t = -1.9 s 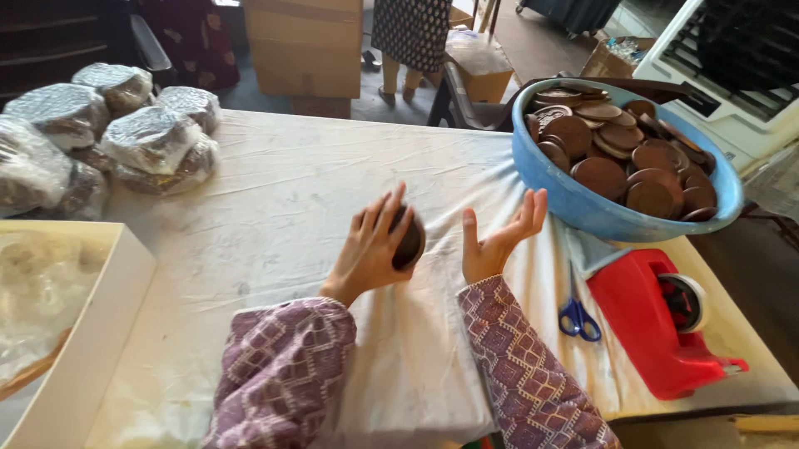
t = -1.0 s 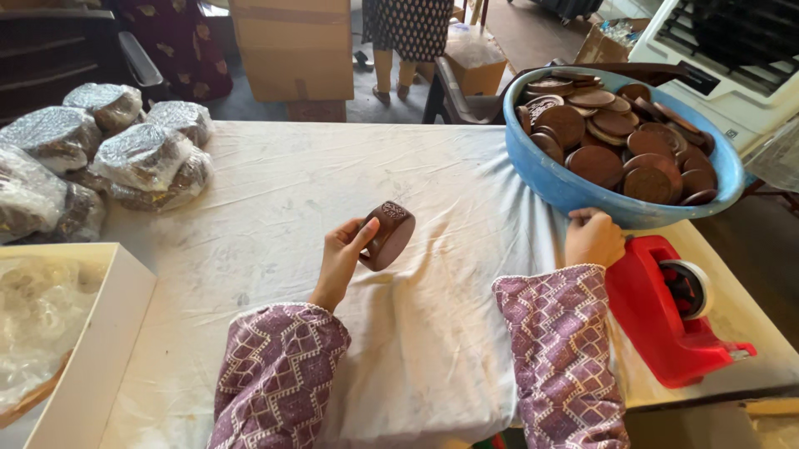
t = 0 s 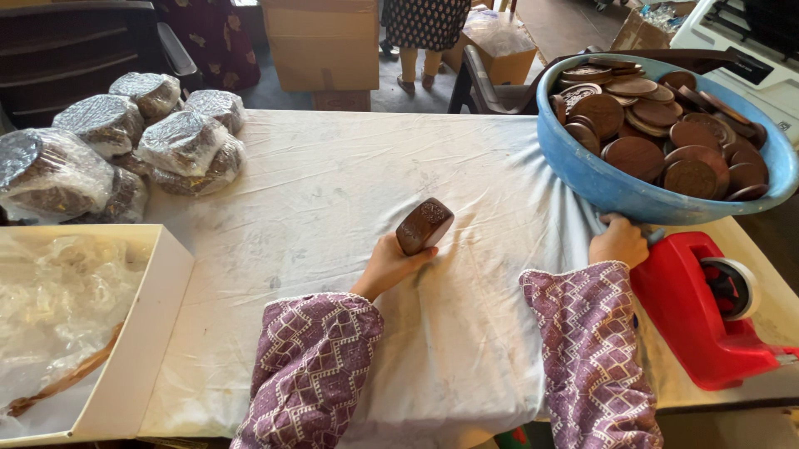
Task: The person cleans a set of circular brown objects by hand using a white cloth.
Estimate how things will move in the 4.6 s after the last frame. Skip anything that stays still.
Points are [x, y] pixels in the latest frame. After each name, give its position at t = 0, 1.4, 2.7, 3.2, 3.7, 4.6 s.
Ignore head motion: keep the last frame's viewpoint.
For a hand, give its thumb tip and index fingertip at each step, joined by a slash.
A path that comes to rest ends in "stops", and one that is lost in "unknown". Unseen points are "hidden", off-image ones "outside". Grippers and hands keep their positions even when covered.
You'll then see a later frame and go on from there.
round brown wooden coaster holder: [424, 226] [414, 240] [417, 250] [437, 234] [431, 241] [446, 211]
white wiping cloth: [604, 226] [446, 205] [433, 228] [465, 233] [434, 232] [429, 239]
left hand: [433, 253]/[424, 247] [428, 260]/[427, 250] [434, 270]/[431, 255] [440, 264]/[436, 258] [439, 268]/[439, 251] [436, 270]/[438, 250]
right hand: [610, 231]/[604, 220] [426, 248]/[416, 221] [444, 238]/[435, 207] [456, 213]/[446, 203] [417, 240]/[416, 211] [418, 248]/[411, 220]

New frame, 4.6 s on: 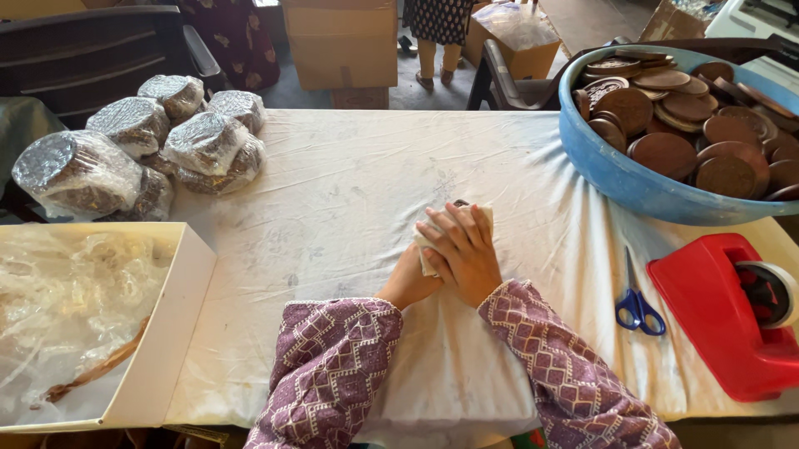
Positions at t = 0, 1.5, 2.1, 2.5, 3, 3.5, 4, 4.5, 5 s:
round brown wooden coaster holder: [457, 212] [440, 238] [456, 231] [453, 233] [452, 235] [457, 237] [454, 236] [451, 235] [442, 255]
white wiping cloth: [437, 243] [445, 235] [482, 234] [478, 239] [474, 238] [479, 242] [450, 231] [476, 238] [436, 229]
left hand: [447, 272]/[449, 252] [452, 268]/[450, 258] [455, 261]/[447, 256] [455, 266]/[446, 263] [452, 266]/[446, 260] [452, 268]/[445, 267] [447, 267]/[448, 257] stops
right hand: [428, 251]/[421, 223] [446, 230]/[440, 203] [496, 207]/[473, 208] [490, 212]/[471, 211] [486, 211]/[465, 203] [480, 211]/[461, 206] [424, 242]/[422, 220] [491, 214]/[475, 202] [426, 215]/[435, 207]

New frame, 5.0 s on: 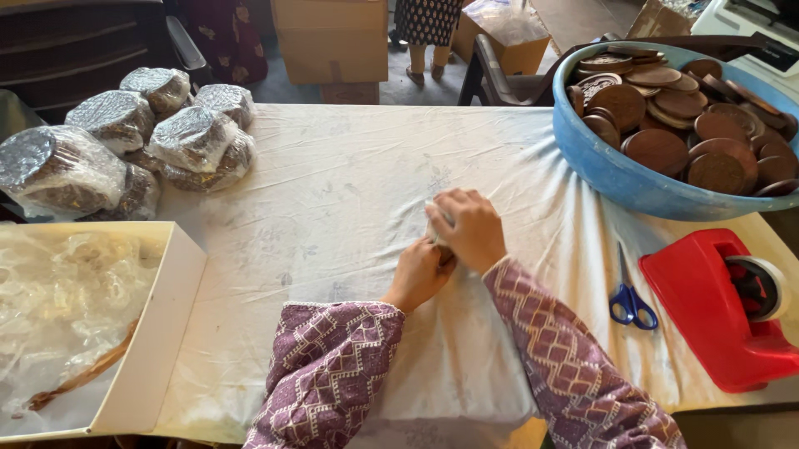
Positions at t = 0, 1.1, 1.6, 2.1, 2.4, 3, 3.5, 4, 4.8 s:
round brown wooden coaster holder: [444, 248] [444, 244] [440, 231] [449, 230] [431, 216] [437, 227] [415, 208] [415, 227] [433, 234]
white wiping cloth: [438, 222] [439, 214] [451, 214] [456, 204] [447, 207] [448, 207] [437, 203] [437, 211] [445, 209]
left hand: [452, 260]/[451, 250] [453, 257]/[450, 254] [452, 258]/[446, 254] [457, 256]/[452, 253] [449, 232]/[452, 241] [416, 203]/[443, 192] [386, 196]/[416, 182] [410, 212]/[429, 202] [414, 212]/[443, 195]
right hand: [428, 208]/[438, 200] [433, 202]/[439, 200] [458, 199]/[449, 196] [460, 191]/[449, 202] [459, 196]/[450, 179] [449, 203]/[454, 161] [440, 207]/[442, 165] [413, 226]/[415, 181] [432, 208]/[432, 168]

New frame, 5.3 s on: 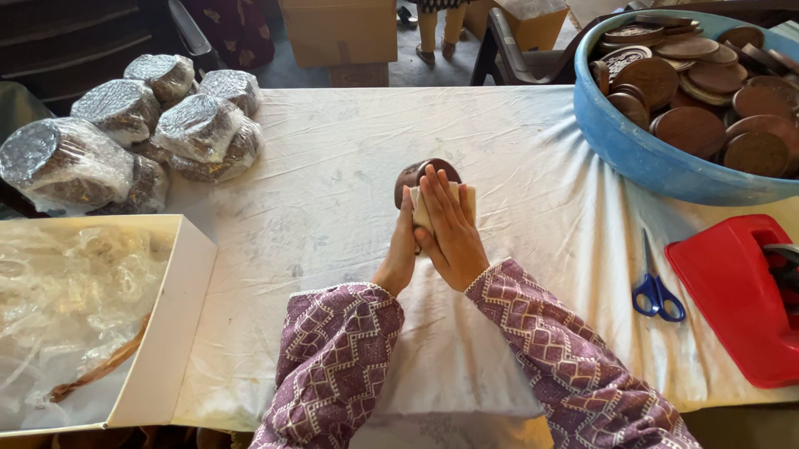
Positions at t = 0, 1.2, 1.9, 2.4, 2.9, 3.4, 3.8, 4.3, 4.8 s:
round brown wooden coaster holder: [422, 187] [455, 221] [454, 227] [469, 202] [455, 220] [466, 217] [439, 216] [453, 226] [461, 221]
white wiping cloth: [437, 208] [467, 193] [460, 204] [451, 215] [474, 205] [496, 190] [452, 219] [479, 197] [484, 189]
left hand: [405, 194]/[432, 183] [425, 208]/[460, 191] [417, 204]/[460, 190] [400, 198]/[447, 183] [458, 218]/[472, 227] [471, 253]/[472, 226] [468, 246]/[442, 191] [473, 240]/[449, 223] [474, 240]/[447, 224]
right hand: [419, 230]/[426, 180] [471, 188]/[472, 143] [459, 194]/[454, 151] [421, 231]/[411, 191] [480, 182]/[463, 167] [506, 163]/[485, 170] [436, 210]/[446, 199] [471, 181]/[468, 182] [485, 175]/[475, 165]

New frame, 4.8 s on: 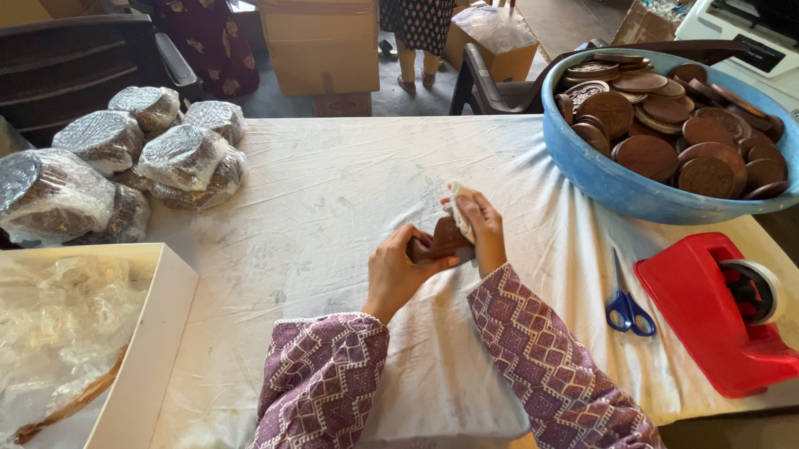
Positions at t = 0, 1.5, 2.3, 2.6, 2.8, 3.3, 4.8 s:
round brown wooden coaster holder: [441, 243] [417, 250] [433, 242] [412, 213] [412, 224] [406, 221] [430, 246]
white wiping cloth: [462, 212] [441, 237] [450, 228] [423, 237] [430, 231] [426, 231] [464, 223]
left hand: [454, 261]/[427, 246] [393, 214]/[440, 230] [421, 245]/[450, 224] [373, 213]/[413, 202] [390, 215]/[417, 204] [386, 226]/[406, 211] [388, 218]/[412, 230]
right hand: [462, 198]/[452, 189] [425, 222]/[416, 219] [445, 203]/[431, 192] [413, 238]/[407, 199] [426, 225]/[418, 184] [396, 252]/[390, 213] [474, 191]/[452, 193]

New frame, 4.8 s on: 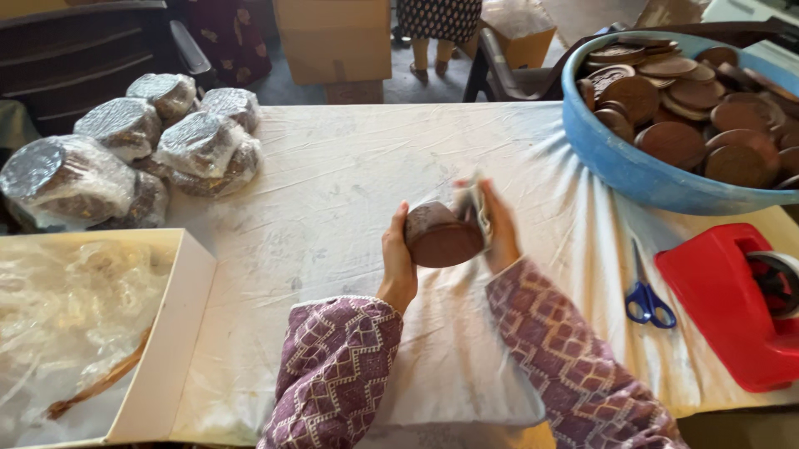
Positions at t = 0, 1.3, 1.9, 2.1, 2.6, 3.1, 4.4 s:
round brown wooden coaster holder: [443, 234] [446, 211] [430, 211] [445, 225] [436, 202] [465, 224] [435, 207]
white wiping cloth: [478, 212] [458, 222] [448, 226] [478, 215] [450, 228] [490, 218] [449, 228]
left hand: [401, 206]/[425, 219] [424, 210]/[462, 203] [418, 214]/[454, 203] [481, 254]/[468, 220] [439, 224]/[439, 196] [439, 222]/[454, 201] [460, 237]/[424, 191]
right hand: [488, 179]/[466, 181] [456, 201]/[469, 172] [455, 200]/[445, 180] [480, 187]/[457, 176] [457, 207]/[461, 176] [499, 181]/[461, 189] [429, 225]/[447, 176]

